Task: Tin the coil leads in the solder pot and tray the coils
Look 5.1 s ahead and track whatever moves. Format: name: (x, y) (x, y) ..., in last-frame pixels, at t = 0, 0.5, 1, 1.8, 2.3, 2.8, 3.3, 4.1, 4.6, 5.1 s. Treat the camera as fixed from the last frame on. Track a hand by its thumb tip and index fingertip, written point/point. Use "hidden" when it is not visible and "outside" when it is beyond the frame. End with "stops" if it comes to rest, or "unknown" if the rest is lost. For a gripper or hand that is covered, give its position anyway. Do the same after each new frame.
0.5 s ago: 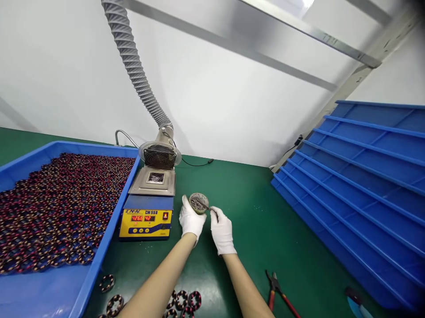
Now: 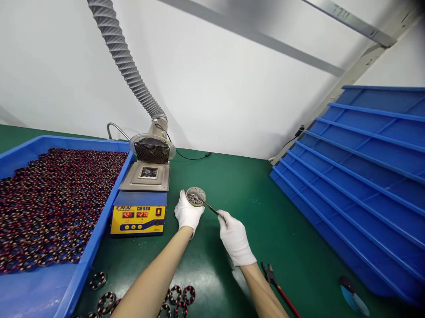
flat metal scraper: (209, 207) (212, 213) (223, 215) (217, 225) (209, 212) (203, 204) stops
yellowish round dross cup: (195, 199) (199, 208) (201, 208) (207, 217) (202, 214) (195, 205) stops
left hand: (197, 199)/(185, 191) (202, 209)/(189, 198) (203, 210)/(193, 198) (212, 220)/(204, 204) (204, 221)/(193, 204) unknown
right hand: (221, 215)/(215, 212) (221, 222)/(215, 218) (238, 227)/(232, 222) (230, 230)/(224, 228) (213, 212)/(208, 213) (209, 219)/(207, 216) (203, 221)/(201, 222) (214, 238)/(214, 235) (203, 246)/(204, 247) (133, 223)/(132, 213)

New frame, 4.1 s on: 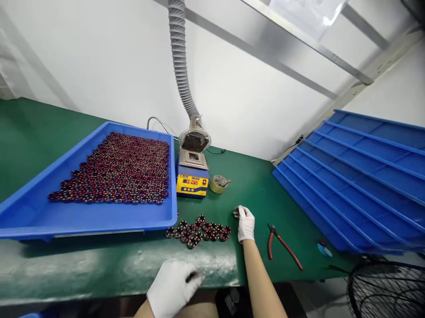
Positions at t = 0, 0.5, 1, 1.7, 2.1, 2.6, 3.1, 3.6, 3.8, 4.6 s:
wire-wound toroidal coil: hidden hidden (212, 186) (213, 161) (213, 163) (211, 165) (215, 165) (211, 164) stops
left hand: (196, 270)/(192, 276) (168, 242)/(171, 232) (204, 189)/(211, 182) (214, 163)/(213, 155) (210, 164)/(214, 158) (210, 165)/(212, 159) (213, 165)/(215, 162) (203, 162)/(208, 159) stops
right hand: (238, 205)/(237, 204) (235, 206)/(232, 209) (234, 168)/(224, 167) (221, 158)/(216, 158) (220, 161)/(215, 157) (217, 160)/(209, 160) (224, 157)/(221, 162) (210, 166)/(209, 158) (211, 166)/(210, 161) (208, 164)/(205, 159)

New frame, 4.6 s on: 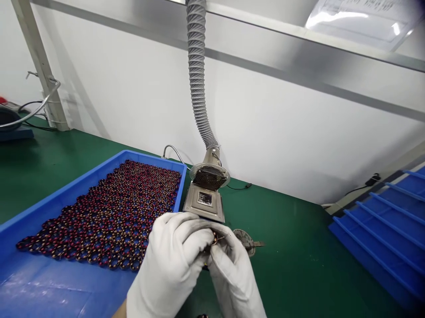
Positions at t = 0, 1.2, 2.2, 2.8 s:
wire-wound toroidal coil: (213, 243) (203, 250) (212, 238) (211, 247)
left hand: (204, 239)/(215, 236) (197, 229)/(200, 235) (192, 231)/(191, 226) (205, 232)/(202, 220)
right hand: (209, 248)/(208, 226) (212, 245)/(205, 233) (205, 246)/(220, 244) (206, 250)/(213, 258)

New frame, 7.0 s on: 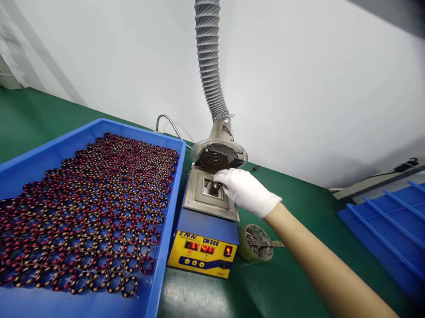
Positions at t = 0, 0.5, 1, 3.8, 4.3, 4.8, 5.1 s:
wire-wound toroidal coil: (217, 185) (253, 170) (224, 226) hidden hidden hidden hidden
wire-wound toroidal coil: hidden hidden hidden hidden hidden (316, 315) outside
right hand: (227, 184)/(217, 185) (243, 172)/(240, 162) (216, 227)/(214, 205) outside (35, 228)/(63, 169) unknown

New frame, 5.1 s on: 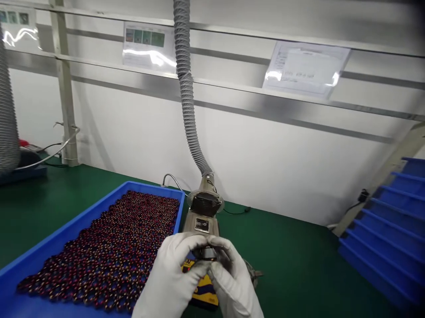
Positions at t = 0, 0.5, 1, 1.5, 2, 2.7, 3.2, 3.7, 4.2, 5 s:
wire-wound toroidal coil: (207, 254) (213, 264) (206, 256) (197, 265) (196, 262) (200, 258) (195, 266) (195, 271) (196, 270) (196, 264)
left hand: (201, 258)/(206, 242) (206, 266)/(214, 255) (204, 265)/(209, 253) (199, 254)/(201, 256) (198, 260)/(204, 256) (178, 240)/(182, 240) (199, 263)/(201, 262) (187, 258)/(190, 257) (184, 268)/(190, 269) (193, 251)/(190, 242)
right hand: (212, 262)/(206, 243) (237, 248)/(229, 254) (205, 257)/(205, 247) (200, 258)/(199, 248) (199, 255)/(200, 246) (207, 256)/(202, 245) (203, 258)/(198, 249) (202, 265)/(199, 255) (203, 267)/(201, 259) (198, 269)/(198, 271)

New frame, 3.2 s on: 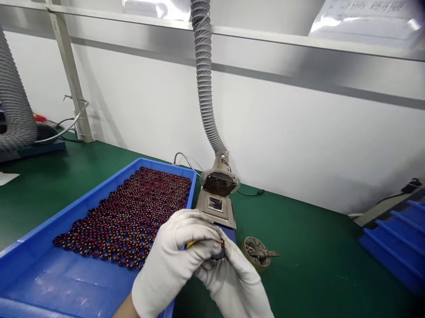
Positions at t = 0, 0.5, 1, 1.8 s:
left hand: (223, 247)/(225, 246) (208, 240)/(213, 240) (205, 249)/(214, 253) (215, 233)/(211, 222)
right hand: (226, 241)/(219, 230) (227, 250)/(221, 237) (227, 250)/(222, 240) (219, 251)/(222, 254)

